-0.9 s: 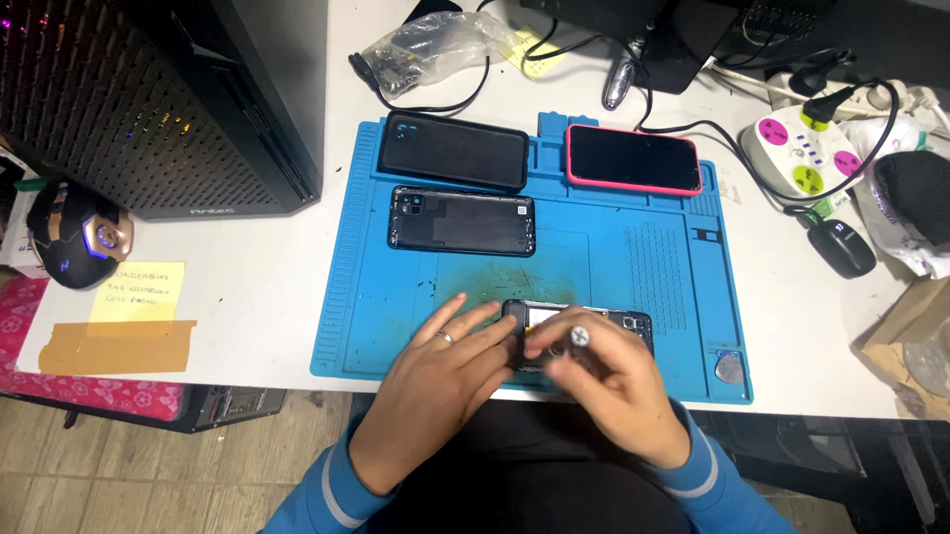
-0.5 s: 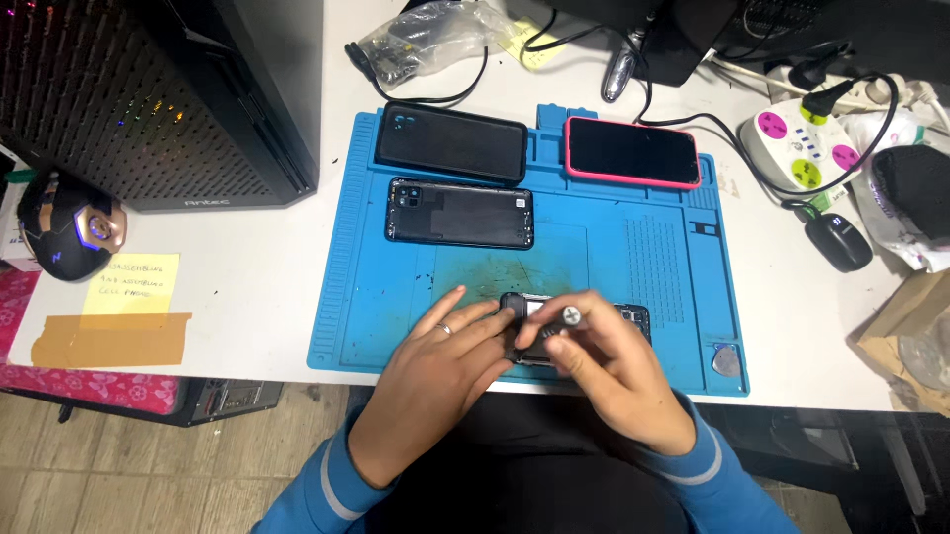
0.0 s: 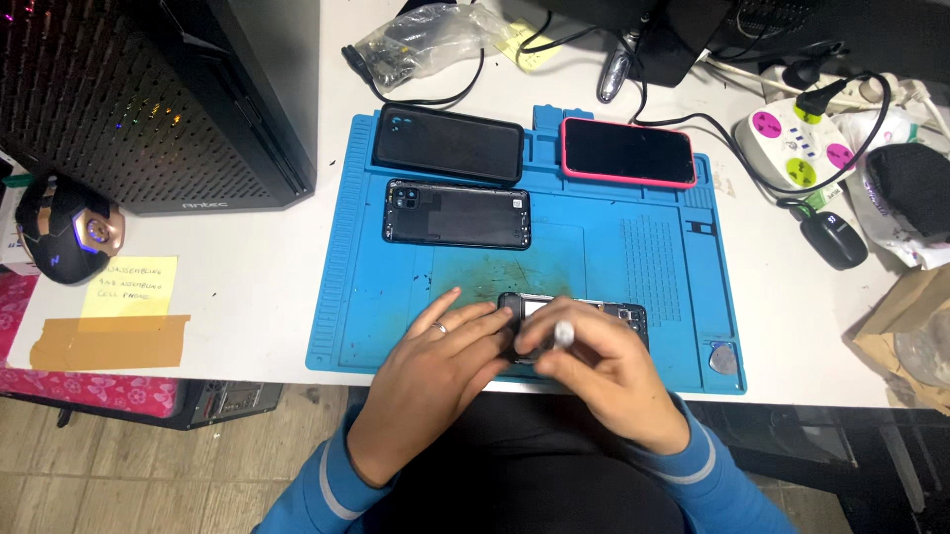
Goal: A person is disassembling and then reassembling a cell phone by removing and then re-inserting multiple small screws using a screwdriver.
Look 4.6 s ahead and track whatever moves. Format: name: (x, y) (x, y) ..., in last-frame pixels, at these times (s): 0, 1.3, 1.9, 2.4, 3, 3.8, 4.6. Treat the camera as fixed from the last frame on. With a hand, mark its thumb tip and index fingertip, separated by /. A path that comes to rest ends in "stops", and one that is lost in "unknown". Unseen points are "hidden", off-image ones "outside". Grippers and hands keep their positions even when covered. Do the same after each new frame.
right hand: (537, 356)/(524, 350) (552, 336)/(522, 306) (540, 349)/(531, 337) (558, 341)/(545, 325) (554, 342)/(541, 327) (545, 346)/(529, 344) (546, 354)/(543, 335)

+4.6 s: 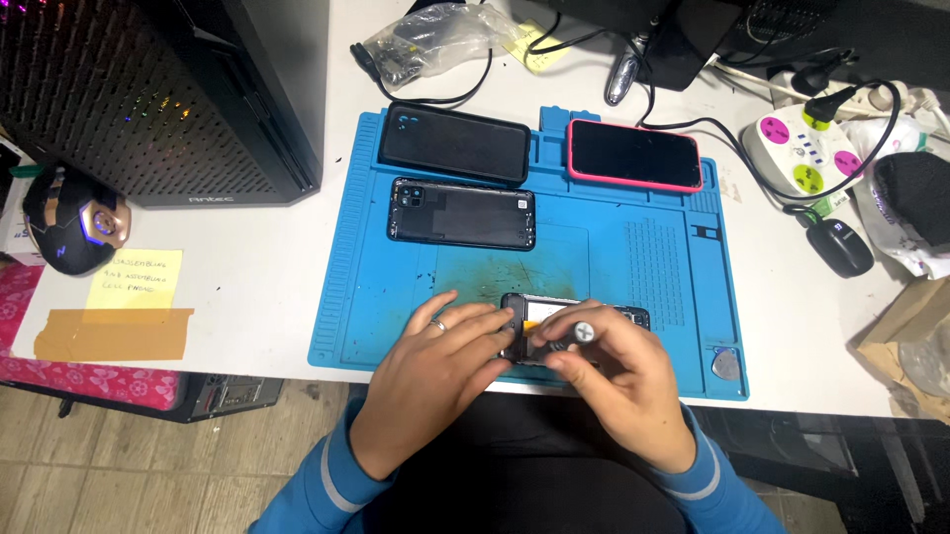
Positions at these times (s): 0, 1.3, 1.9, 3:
precision screwdriver with silver cap: (563, 343) (624, 321) (593, 357) (531, 424)
left hand: (509, 367)/(511, 337) (443, 291)/(441, 288) (507, 370)/(518, 301) (506, 370)/(525, 297)
right hand: (549, 356)/(546, 338) (627, 324)/(635, 315) (600, 365)/(598, 351) (534, 457)/(529, 447)

